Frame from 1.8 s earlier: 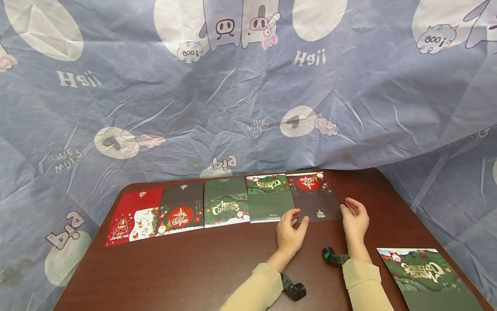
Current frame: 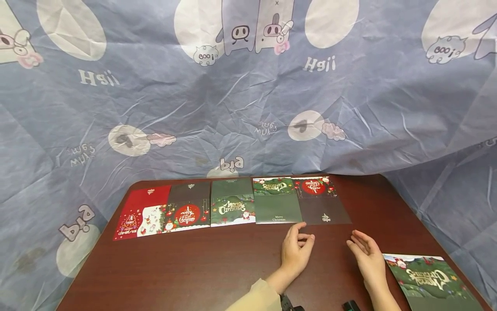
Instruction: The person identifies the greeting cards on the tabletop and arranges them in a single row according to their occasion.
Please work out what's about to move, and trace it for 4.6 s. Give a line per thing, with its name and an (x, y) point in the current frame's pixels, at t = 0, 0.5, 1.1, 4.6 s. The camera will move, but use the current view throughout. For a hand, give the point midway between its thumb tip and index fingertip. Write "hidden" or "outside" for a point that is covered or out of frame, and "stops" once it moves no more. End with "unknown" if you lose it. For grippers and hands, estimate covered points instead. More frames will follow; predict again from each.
green Merry Christmas card: (437, 297) (437, 297) (437, 297) (409, 284)
left hand: (315, 230) (319, 239) (327, 249) (385, 295)
right hand: (357, 236) (360, 244) (382, 251) unknown

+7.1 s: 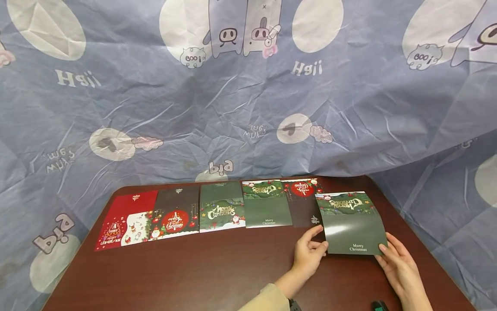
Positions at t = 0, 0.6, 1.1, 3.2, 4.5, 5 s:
green Merry Christmas card: (351, 220) (357, 213) (361, 211) (357, 199) stops
left hand: (331, 236) (329, 228) (327, 228) (302, 242) (272, 250) (264, 254)
right hand: (390, 241) (394, 231) (399, 226) (400, 215) (403, 208) (398, 205)

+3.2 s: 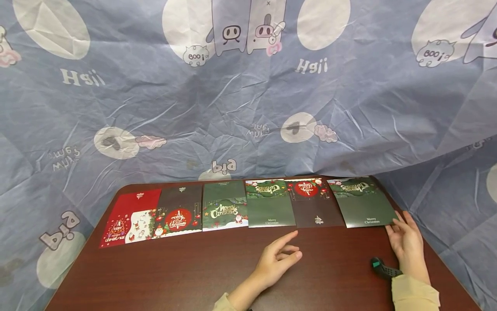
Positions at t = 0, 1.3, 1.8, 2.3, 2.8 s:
left hand: (305, 244) (274, 251) (266, 255) (262, 257) unknown
right hand: (407, 217) (410, 210) (405, 207) (395, 208) unknown

